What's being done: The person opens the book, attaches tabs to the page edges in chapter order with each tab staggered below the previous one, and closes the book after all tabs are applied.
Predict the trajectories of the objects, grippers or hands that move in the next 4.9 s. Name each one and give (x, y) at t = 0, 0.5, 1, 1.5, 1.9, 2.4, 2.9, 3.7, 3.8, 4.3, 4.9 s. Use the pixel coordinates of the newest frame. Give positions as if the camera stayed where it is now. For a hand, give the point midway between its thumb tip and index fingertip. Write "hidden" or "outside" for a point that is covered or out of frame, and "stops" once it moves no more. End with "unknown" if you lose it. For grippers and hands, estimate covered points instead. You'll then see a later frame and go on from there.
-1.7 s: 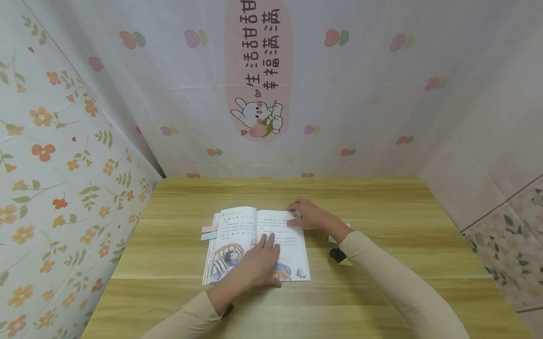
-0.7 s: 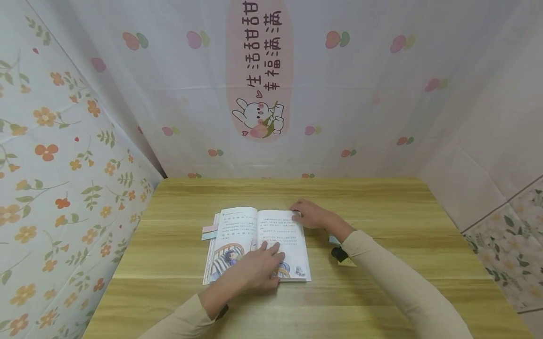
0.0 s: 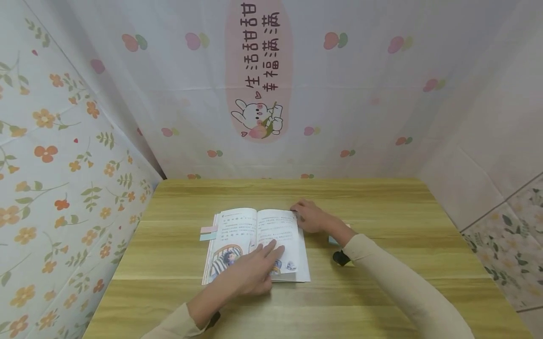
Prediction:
left hand: (278, 264) (271, 258) (267, 256) (235, 245) (224, 255) (263, 253) (271, 247) stops
right hand: (296, 215) (292, 219) (293, 219) (293, 219) (292, 220) (292, 226) (297, 228) (326, 227) (330, 228) (352, 241) (357, 266)

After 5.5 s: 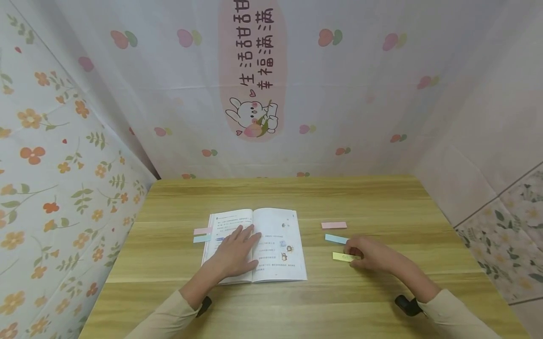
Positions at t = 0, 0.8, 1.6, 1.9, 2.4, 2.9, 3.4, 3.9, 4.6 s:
yellow sticky tab pad: (345, 257) (345, 257) (344, 257) (341, 253) (325, 241) (310, 236) (298, 238) (290, 240) (288, 241)
right hand: (353, 263) (351, 261) (351, 260) (350, 256) (333, 246) (317, 241) (305, 241) (299, 243) (298, 244)

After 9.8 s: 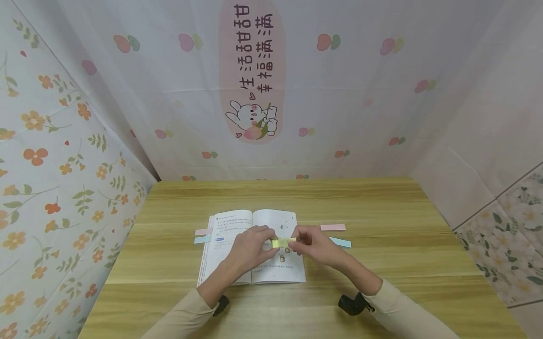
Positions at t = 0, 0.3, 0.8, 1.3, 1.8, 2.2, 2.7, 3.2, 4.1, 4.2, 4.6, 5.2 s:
yellow sticky tab pad: (283, 243) (282, 243) (282, 243) (279, 241) (280, 243) (284, 244) (315, 251) (336, 264) stops
single yellow sticky tab: (286, 241) (286, 241) (286, 240) (299, 227) (322, 220) (322, 221) (322, 218) (324, 219) (322, 220) (322, 220) (316, 224) (302, 229)
left hand: (279, 248) (279, 248) (279, 248) (276, 245) (277, 247) (283, 248) (314, 255) (330, 264) (325, 273) (319, 273) (292, 253) (280, 232)
right hand: (293, 248) (292, 247) (294, 247) (311, 233) (332, 227) (334, 227) (333, 224) (334, 224) (333, 226) (332, 226) (327, 230) (313, 234)

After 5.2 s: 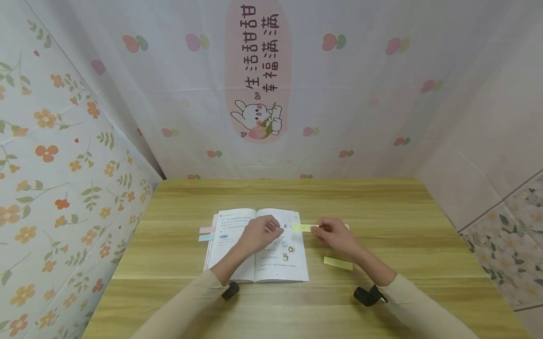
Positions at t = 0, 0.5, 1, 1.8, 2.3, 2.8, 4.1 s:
left hand: (284, 231) (292, 230) (293, 230) (292, 233) (292, 233) (288, 241) (284, 253)

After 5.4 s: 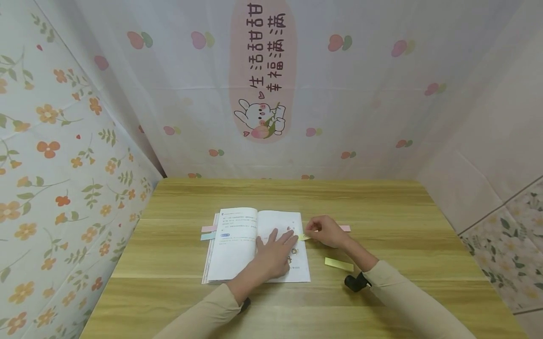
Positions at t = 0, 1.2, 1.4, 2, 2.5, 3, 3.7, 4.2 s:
left hand: (294, 250) (296, 253) (296, 253) (297, 253) (297, 252) (296, 253) (289, 253) (274, 265)
right hand: (309, 234) (310, 235) (310, 235) (311, 237) (311, 237) (308, 236) (301, 246) (301, 249)

